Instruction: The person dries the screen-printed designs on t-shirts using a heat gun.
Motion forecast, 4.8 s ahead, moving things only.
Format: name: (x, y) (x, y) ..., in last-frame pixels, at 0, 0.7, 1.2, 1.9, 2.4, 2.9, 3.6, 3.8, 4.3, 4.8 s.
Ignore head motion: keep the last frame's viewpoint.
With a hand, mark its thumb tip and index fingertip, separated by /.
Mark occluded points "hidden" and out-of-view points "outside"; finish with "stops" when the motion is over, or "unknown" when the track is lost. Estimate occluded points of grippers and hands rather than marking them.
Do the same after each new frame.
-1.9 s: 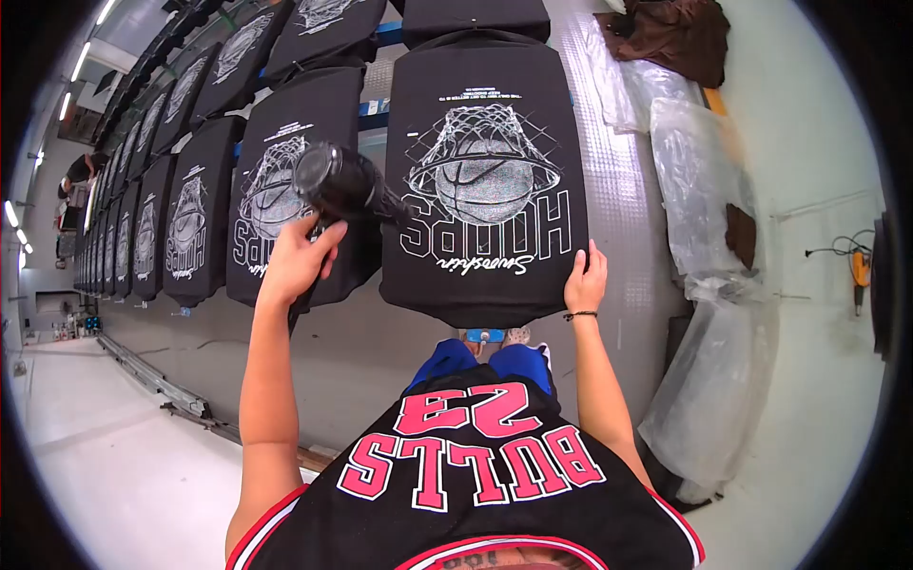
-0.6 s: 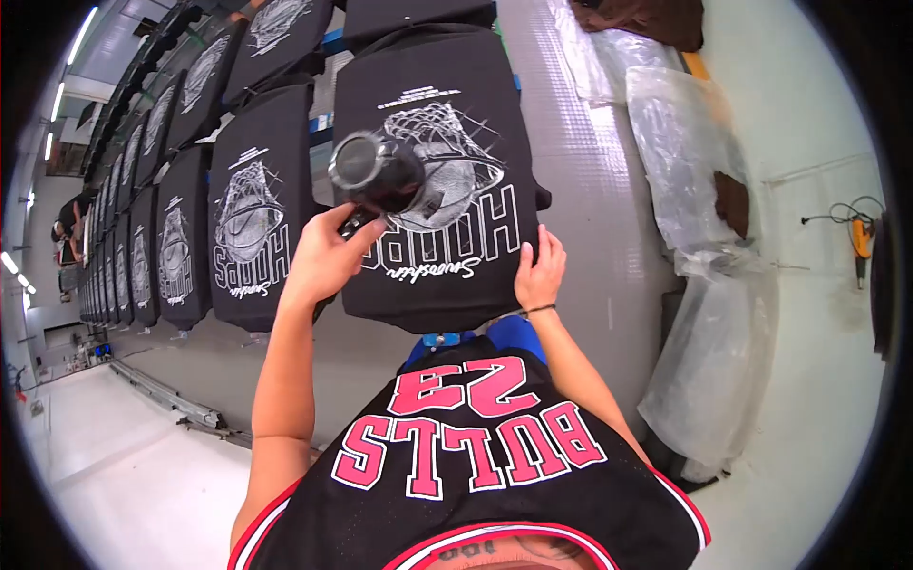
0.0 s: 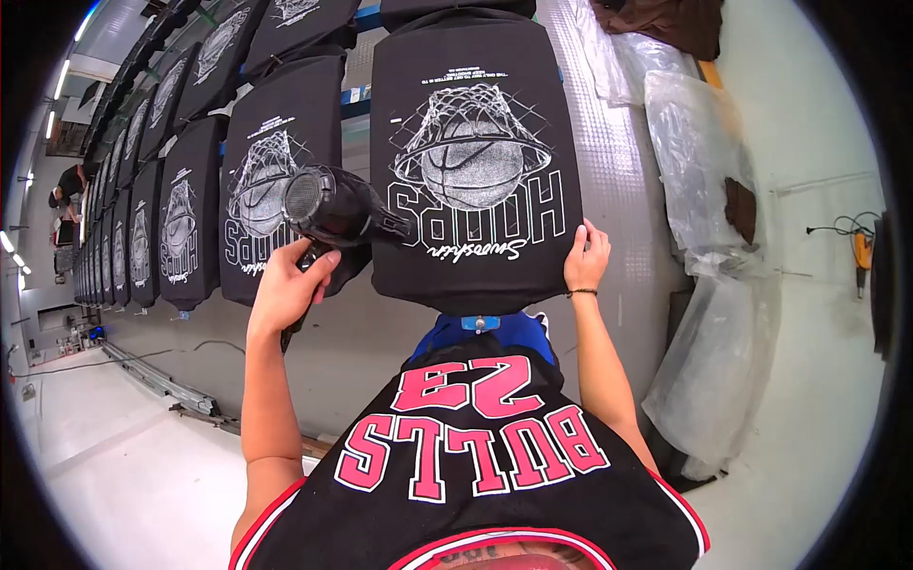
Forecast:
black corded hair dryer: (335, 208) (556, 174) (330, 179) (474, 116) (453, 89) (342, 115) (467, 12) (512, 45) (359, 110) (401, 35)
left hand: (336, 253)/(329, 263) (538, 229)/(522, 217) (338, 224)/(331, 223) (477, 166)/(464, 166) (461, 137)/(449, 144) (351, 148)/(348, 156) (465, 42)/(451, 60) (503, 82)/(484, 92) (366, 152)/(357, 165) (404, 69)/(392, 87)
right hand: (581, 228)/(584, 219) (589, 257)/(594, 245) (567, 231)/(585, 214) (579, 233)/(589, 214) (568, 194)/(580, 181) (569, 179)/(578, 172) (576, 166)/(578, 158) (582, 166)/(587, 157) (577, 184)/(578, 174) (578, 196)/(581, 185)

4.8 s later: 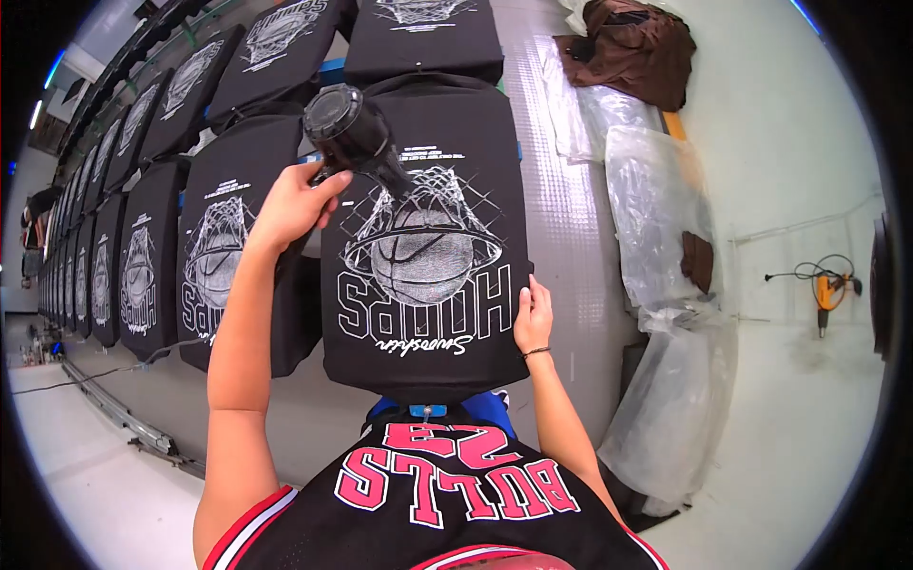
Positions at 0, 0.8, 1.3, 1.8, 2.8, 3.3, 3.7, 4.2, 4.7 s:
black corded hair dryer: (351, 131) (294, 180) (326, 125) (416, 88) (322, 201) outside outside outside outside
left hand: (351, 176)/(340, 190) (305, 225)/(301, 229) (333, 166)/(326, 178) (419, 126)/(402, 142) (354, 229)/(351, 244) outside outside outside outside
right hand: (525, 290)/(530, 275) (524, 266)/(530, 253) (527, 281)/(531, 266) (578, 355)/(574, 346) (525, 193)/(522, 160) (607, 53)/(591, 56) outside outside outside

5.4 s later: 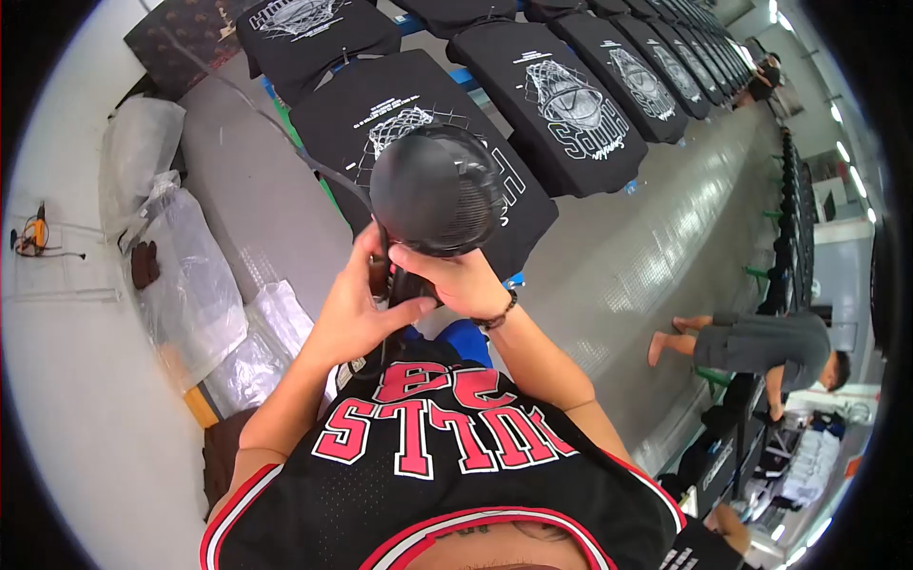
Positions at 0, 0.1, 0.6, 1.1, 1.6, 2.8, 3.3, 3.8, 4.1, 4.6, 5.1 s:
black corded hair dryer: (432, 199) (422, 194) (514, 150) (494, 154) (379, 182) (415, 193) (483, 123) (432, 131) (396, 125) (382, 87) (360, 63)
left hand: (432, 310)/(389, 220) (426, 281)/(395, 221) (517, 201)/(489, 194) (501, 203)/(472, 203) (388, 237)/(359, 245) (428, 243)/(397, 242) (491, 165)/(460, 166) (452, 175)/(423, 183) (428, 168)/(400, 184) (405, 123)/(378, 137) (378, 95)/(350, 108)
right hand: (396, 250)/(382, 231) (395, 246)/(382, 230) (555, 196)/(551, 191) (536, 178)/(529, 176) (533, 178)/(528, 170) (526, 179)/(525, 169) (528, 175)/(525, 163) (503, 152)/(502, 140) (499, 143)/(495, 134) (490, 130)/(485, 124) (480, 118)/(476, 114)

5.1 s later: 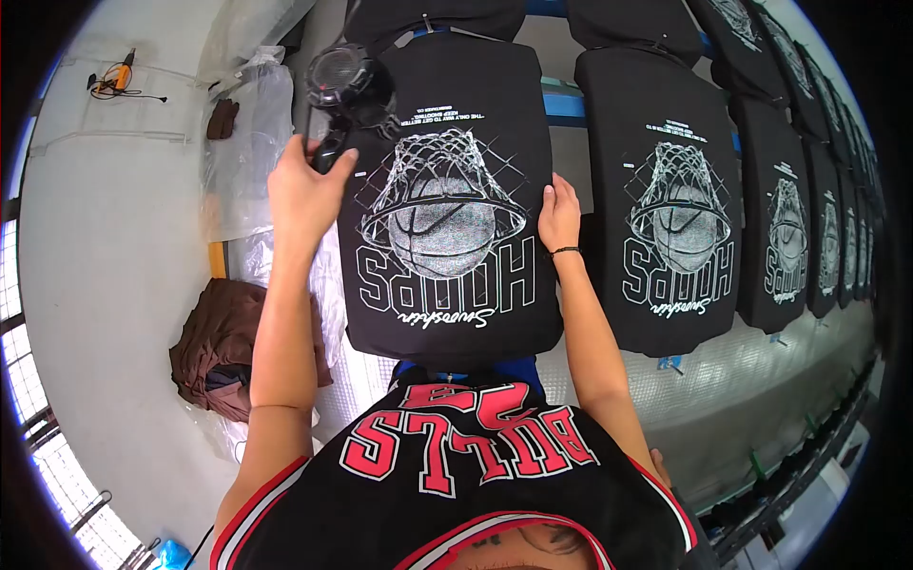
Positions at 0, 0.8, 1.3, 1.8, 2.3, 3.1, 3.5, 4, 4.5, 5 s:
black corded hair dryer: (354, 91) (407, 54) (274, 229) (467, 196) (344, 96) (406, 258) (452, 319) (296, 296) (368, 227) (448, 83)
left hand: (353, 152)/(320, 156) (405, 115)/(373, 120) (294, 283)/(276, 291) (460, 275)/(424, 261) (348, 157)/(318, 167) (418, 326)/(385, 322) (446, 381)/(416, 361) (308, 354)/(285, 348) (378, 296)/(343, 291) (453, 154)/(409, 153)
right hand: (549, 187)/(553, 174) (548, 160)/(548, 160) (548, 157)/(550, 155) (555, 210)/(552, 201) (555, 204)/(553, 191) (551, 223)/(555, 208) (555, 259)/(555, 244) (468, 296)/(465, 272) (470, 278)/(474, 250) (459, 275)/(468, 233)

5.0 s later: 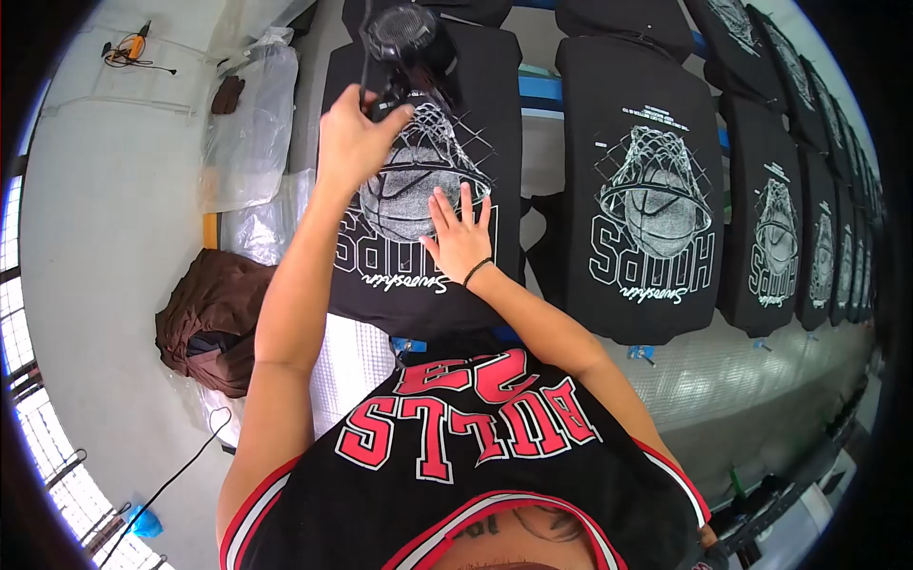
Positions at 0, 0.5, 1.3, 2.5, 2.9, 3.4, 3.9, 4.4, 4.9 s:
black corded hair dryer: (411, 50) (321, 204) (689, 319) (645, 277) (747, 219) (725, 304) (732, 281) (725, 222) (700, 150)
left hand: (410, 110)/(374, 110) (316, 263)/(296, 263) (668, 370)/(655, 359) (624, 345)/(601, 340) (724, 272)/(708, 249) (702, 354)/(691, 339) (710, 334)/(694, 320) (709, 280)/(686, 264) (693, 213)/(665, 198)
right hand: (423, 237)/(434, 198) (520, 270)/(542, 244) (712, 300)/(724, 287) (705, 285)/(717, 266) (710, 286)/(721, 270) (707, 295)/(717, 277) (705, 285)/(717, 269) (709, 270)/(719, 254) (712, 244)/(720, 228)

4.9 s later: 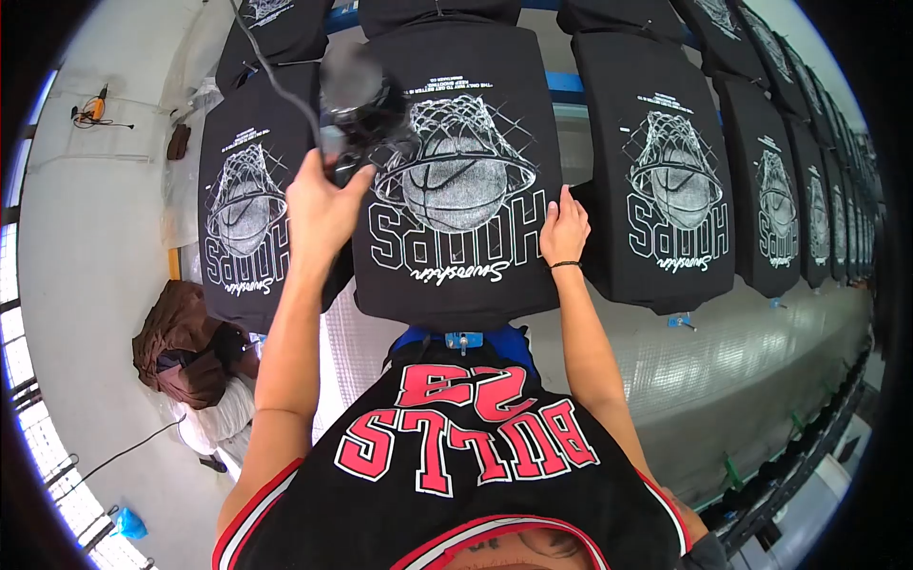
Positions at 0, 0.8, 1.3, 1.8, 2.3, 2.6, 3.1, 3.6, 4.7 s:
black corded hair dryer: (365, 107) (411, 17) (408, 22) (356, 174) (451, 37) (309, 90) (453, 140) (383, 103) (764, 246)
left hand: (370, 169)/(337, 168) (408, 66)/(376, 66) (406, 72)/(373, 77) (365, 237)/(334, 237) (445, 90)/(407, 85) (316, 143)/(288, 148) (447, 212)/(412, 205) (391, 171)/(359, 166) (738, 276)/(723, 248)
right hand: (551, 204)/(564, 185) (559, 179)/(560, 171) (561, 176)/(561, 170) (560, 193)/(563, 181) (562, 213)/(564, 199) (562, 194)/(562, 182) (562, 216)/(563, 202) (563, 221)/(564, 208) (735, 318)/(732, 306)

